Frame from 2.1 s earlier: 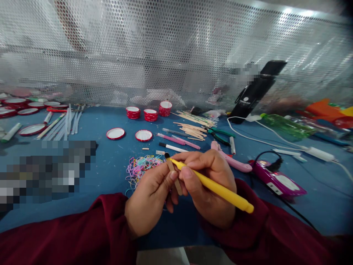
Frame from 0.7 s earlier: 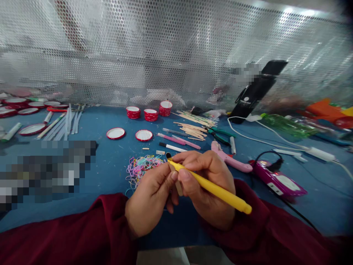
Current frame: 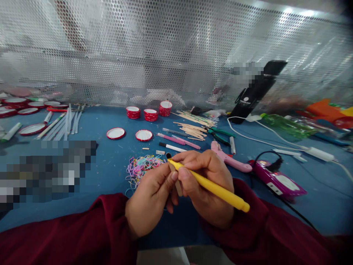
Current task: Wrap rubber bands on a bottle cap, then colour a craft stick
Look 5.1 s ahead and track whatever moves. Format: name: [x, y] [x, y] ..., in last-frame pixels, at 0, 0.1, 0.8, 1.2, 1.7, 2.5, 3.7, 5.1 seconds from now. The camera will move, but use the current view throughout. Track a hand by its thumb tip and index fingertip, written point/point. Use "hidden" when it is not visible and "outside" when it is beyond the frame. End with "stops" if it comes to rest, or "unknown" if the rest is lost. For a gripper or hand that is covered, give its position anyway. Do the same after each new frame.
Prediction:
yellow marker pen: [208, 185] [209, 186] [212, 184] [212, 183] [213, 184] [209, 185] [203, 174] [210, 169]
wooden craft stick with black tip: [175, 175] [175, 175] [174, 174] [174, 174] [174, 175] [175, 174] [172, 170] [167, 168]
left hand: [181, 169]/[185, 190] [180, 169]/[184, 189] [180, 168]/[183, 187] [180, 169]/[183, 189] [181, 169]/[184, 189] [180, 168]/[182, 188] [178, 163]/[181, 184] [174, 159]/[178, 175]
right hand: [179, 171]/[187, 169] [180, 170]/[187, 170] [184, 167]/[193, 168] [182, 168]/[191, 167] [182, 167]/[191, 167] [179, 170]/[188, 169] [181, 162]/[187, 157] [188, 158]/[183, 153]

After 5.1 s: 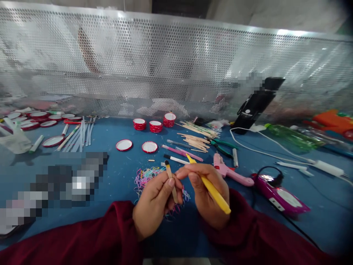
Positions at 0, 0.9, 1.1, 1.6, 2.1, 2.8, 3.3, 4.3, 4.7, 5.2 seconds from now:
left hand: [177, 174]/[181, 188] [180, 177]/[182, 189] [179, 178]/[182, 188] [181, 178]/[182, 190] [183, 177]/[187, 194] [182, 180]/[183, 196] stops
right hand: [190, 173]/[186, 169] [187, 175]/[190, 175] [185, 175]/[189, 175] [184, 176]/[188, 176] [182, 178]/[187, 177] [181, 177]/[186, 179] [184, 175]/[187, 177] stops

